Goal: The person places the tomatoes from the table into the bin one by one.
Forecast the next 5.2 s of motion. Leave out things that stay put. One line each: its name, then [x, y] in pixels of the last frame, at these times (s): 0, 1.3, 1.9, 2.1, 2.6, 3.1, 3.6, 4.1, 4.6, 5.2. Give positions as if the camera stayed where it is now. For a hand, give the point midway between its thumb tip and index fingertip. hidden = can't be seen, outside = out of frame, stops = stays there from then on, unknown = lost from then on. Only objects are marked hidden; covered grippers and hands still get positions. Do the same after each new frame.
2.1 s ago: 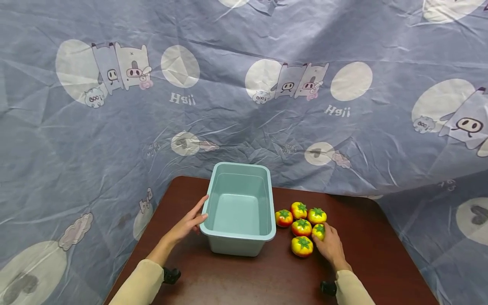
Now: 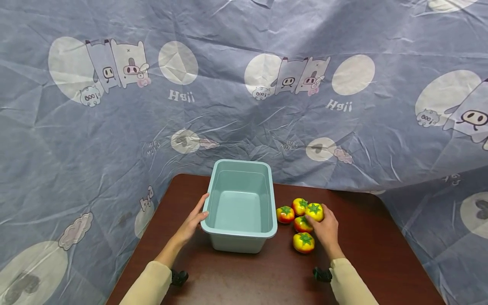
yellow-red tomato: [314, 213] [285, 193] [272, 198] [269, 199] [227, 196] stops
right hand: [321, 210] [292, 191] [276, 194] [272, 195] [276, 198] [284, 201] [294, 212] [302, 221] [305, 230] [309, 238]

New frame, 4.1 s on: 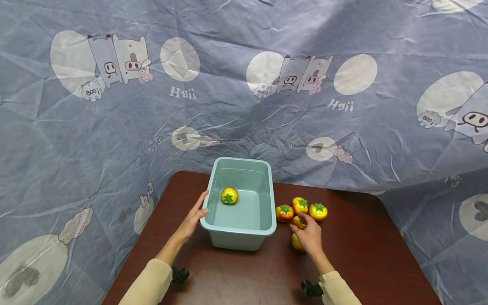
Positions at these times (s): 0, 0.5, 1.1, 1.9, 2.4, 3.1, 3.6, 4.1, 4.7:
yellow-red tomato: [297, 241] [299, 239] [301, 240] [297, 235] [291, 225] [286, 211] [282, 206] [272, 204] [239, 214]
right hand: [301, 220] [304, 229] [308, 237] [304, 233] [298, 223] [294, 209] [289, 204] [279, 203] [281, 204]

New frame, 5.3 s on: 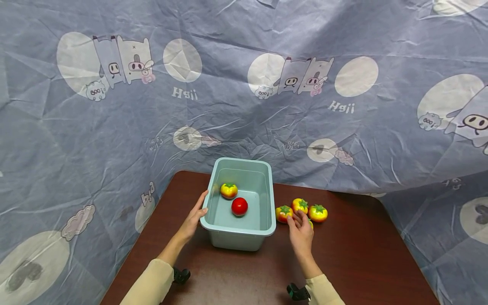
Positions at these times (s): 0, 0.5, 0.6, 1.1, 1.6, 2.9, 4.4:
yellow-red tomato: [307, 225] [302, 224] [302, 224] [303, 225] [302, 225] [295, 206] [266, 201]
right hand: [299, 213] [311, 219] [313, 220] [315, 226] [311, 226] [303, 209] [275, 202]

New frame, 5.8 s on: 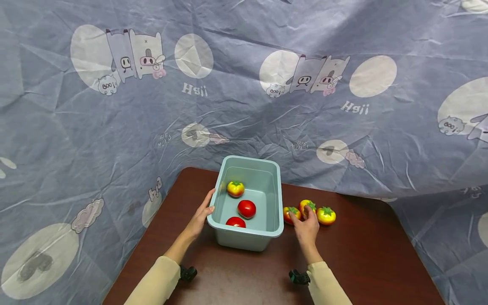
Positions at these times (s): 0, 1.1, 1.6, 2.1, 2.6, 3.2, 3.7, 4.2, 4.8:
yellow-red tomato: [291, 215] [291, 214] [291, 215] [292, 214] [292, 202] [293, 193] [287, 189] [277, 191] [270, 194]
right hand: [304, 210] [300, 216] [300, 214] [300, 214] [300, 203] [301, 193] [295, 189] [285, 191] [285, 192]

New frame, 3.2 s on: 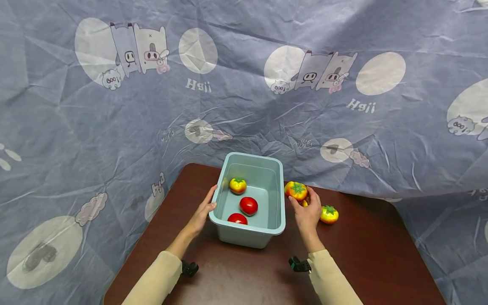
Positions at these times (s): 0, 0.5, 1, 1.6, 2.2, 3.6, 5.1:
yellow-red tomato: [296, 191] [290, 187] [280, 189] [273, 192] [253, 219] stops
yellow-red tomato: [306, 203] [306, 203] [306, 203] [306, 203] [306, 203] [307, 205] [302, 191]
right hand: [304, 192] [298, 188] [288, 189] [288, 191] [306, 197] [316, 203] [309, 191]

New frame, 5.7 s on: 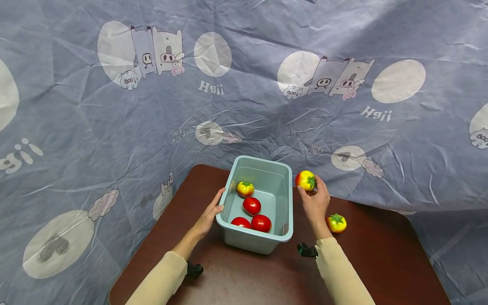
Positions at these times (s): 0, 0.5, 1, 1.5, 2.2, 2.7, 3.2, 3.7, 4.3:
yellow-red tomato: [306, 180] [296, 178] [266, 197] stops
yellow-red tomato: [336, 223] [336, 223] [336, 223] [336, 223] [336, 222] [336, 222] [337, 223] [338, 222] [336, 203]
right hand: [313, 181] [303, 178] [301, 180] [308, 189] [335, 205] [346, 219] [347, 225] [346, 224] [341, 206]

